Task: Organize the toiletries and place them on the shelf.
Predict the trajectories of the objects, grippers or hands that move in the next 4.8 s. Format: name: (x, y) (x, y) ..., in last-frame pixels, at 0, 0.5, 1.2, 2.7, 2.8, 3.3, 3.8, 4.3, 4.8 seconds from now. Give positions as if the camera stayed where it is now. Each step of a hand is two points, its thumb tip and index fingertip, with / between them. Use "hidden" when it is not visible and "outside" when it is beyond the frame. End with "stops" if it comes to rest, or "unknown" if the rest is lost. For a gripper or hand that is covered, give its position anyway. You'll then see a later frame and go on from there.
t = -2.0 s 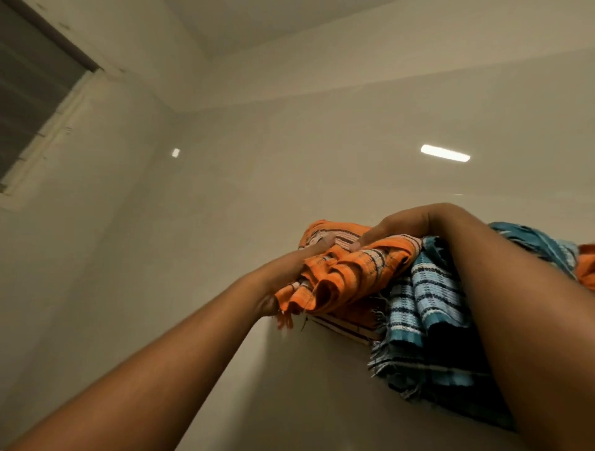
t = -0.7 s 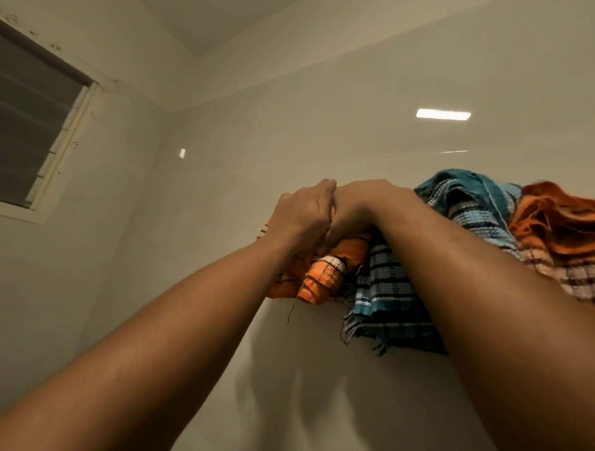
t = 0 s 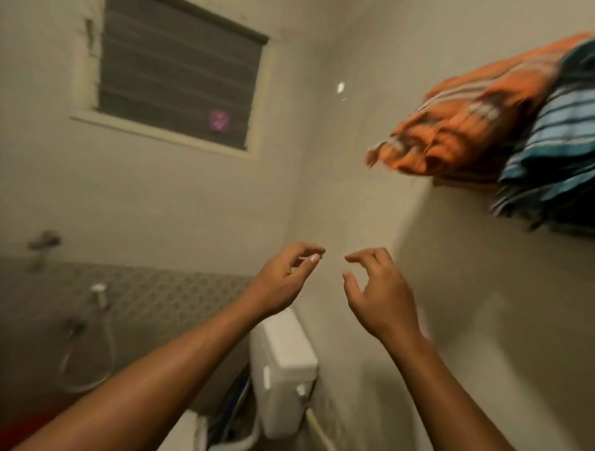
left hand: (318, 256)/(327, 254) outside unknown
right hand: (345, 273)/(345, 259) outside unknown

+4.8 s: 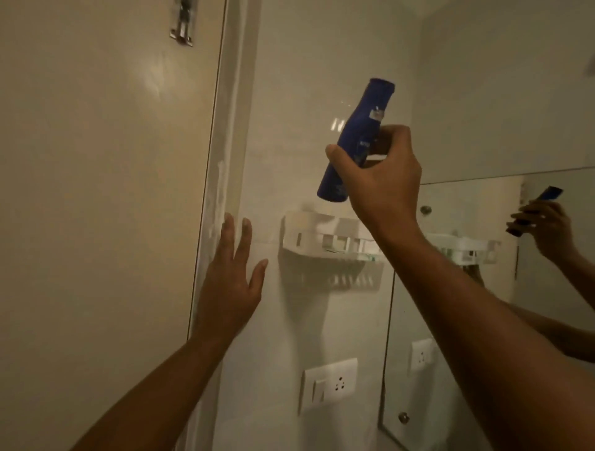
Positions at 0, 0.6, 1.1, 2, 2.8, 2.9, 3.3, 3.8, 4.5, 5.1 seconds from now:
large blue Nivea bottle: (356, 139) (323, 203) (326, 206) stops
left hand: (265, 259)/(241, 219) (264, 261)/(241, 222) (264, 261)/(243, 223) (308, 444)/(327, 402) outside outside outside outside outside outside
right hand: (330, 147)/(368, 131) (300, 202)/(323, 183) (323, 213)/(315, 206) (399, 448)/(404, 430) outside outside outside outside outside outside

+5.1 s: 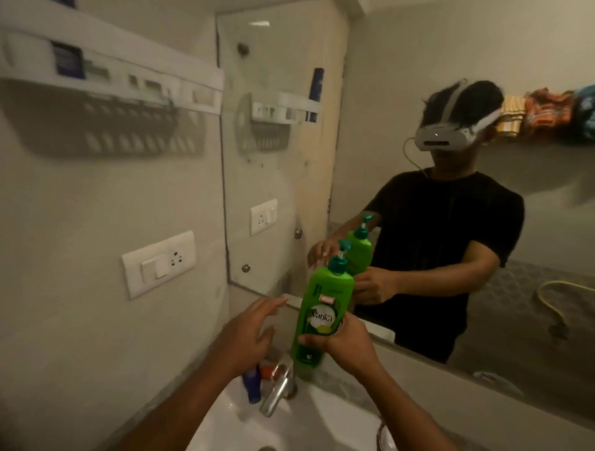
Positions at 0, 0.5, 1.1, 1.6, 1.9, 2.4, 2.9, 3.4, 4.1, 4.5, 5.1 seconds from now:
green Vatika pump bottle: (322, 314) (263, 146) outside outside outside outside outside outside stops
small blue Nivea bottle: (252, 382) (252, 382) (252, 382) (252, 382) (252, 382) (252, 382) (252, 382) (252, 382) (252, 382) (252, 382) (245, 365)
left hand: (274, 327)/(288, 295) (102, 172)/(139, 151) outside outside outside outside outside (33, 188)/outside (219, 404)/(224, 369) (246, 378)/(241, 345) (235, 390)/(237, 361)
right hand: (301, 345)/(316, 320) (238, 187)/(246, 164) outside outside (98, 2)/(103, 3) (99, 21)/(93, 20) (100, 16)/(94, 16) (227, 96)/(234, 92) (245, 375)/(250, 364) (236, 391)/(250, 356) (241, 385)/(250, 360)

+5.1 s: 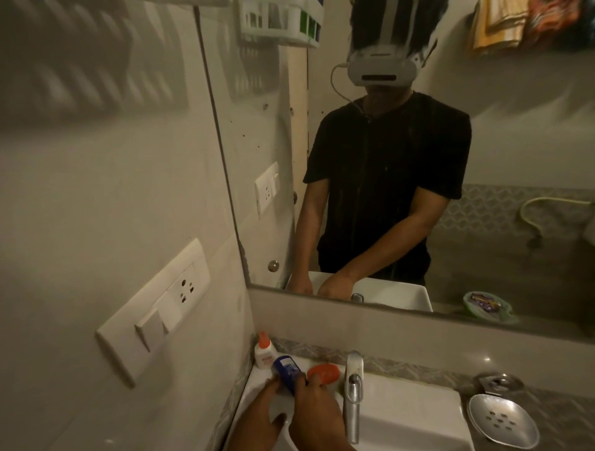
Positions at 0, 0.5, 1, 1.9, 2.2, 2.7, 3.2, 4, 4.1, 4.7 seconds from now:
small blue Nivea bottle: (289, 374) (289, 392) (277, 291) outside outside outside outside outside outside outside
left hand: (287, 407)/(276, 370) (318, 407)/(304, 377) (310, 314)/(287, 292) unknown
right hand: (304, 408)/(300, 372) (297, 393)/(305, 387) (305, 307)/(298, 282) unknown

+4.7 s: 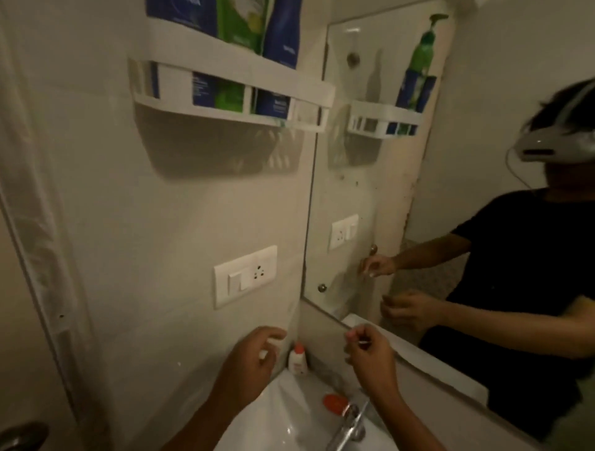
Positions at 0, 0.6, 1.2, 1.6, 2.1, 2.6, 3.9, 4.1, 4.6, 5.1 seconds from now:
orange soap bar: (337, 404) (337, 404) hidden hidden hidden hidden outside outside outside outside
left hand: (273, 347)/(287, 338) (316, 417)/(319, 392) (314, 428)/(319, 387) (313, 431)/(318, 385) (317, 424)/(318, 387) (304, 425)/(322, 412) outside outside outside (285, 443)/(301, 436)
right hand: (347, 336)/(347, 339) (334, 396)/(329, 391) (327, 402)/(338, 392) (329, 405)/(335, 402) (306, 434)/(316, 418) (307, 444)/(303, 412) outside outside outside outside

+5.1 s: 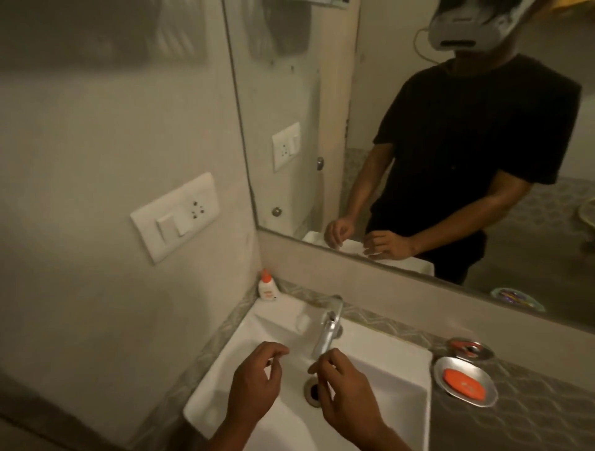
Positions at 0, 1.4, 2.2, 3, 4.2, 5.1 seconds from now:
small white bottle with orange pump: (268, 287) (268, 297) (288, 334) (293, 333) (287, 336) (290, 323)
left hand: (274, 363)/(289, 353) (260, 329)/(259, 300) (285, 308)/(297, 305) (297, 312)/(305, 310) (290, 314)/(297, 312) (294, 306)/(294, 300)
right hand: (324, 384)/(311, 373) (261, 301)/(271, 292) (276, 331)/(286, 298) (273, 345)/(283, 308) (270, 356)/(270, 341) (273, 330)/(288, 320)

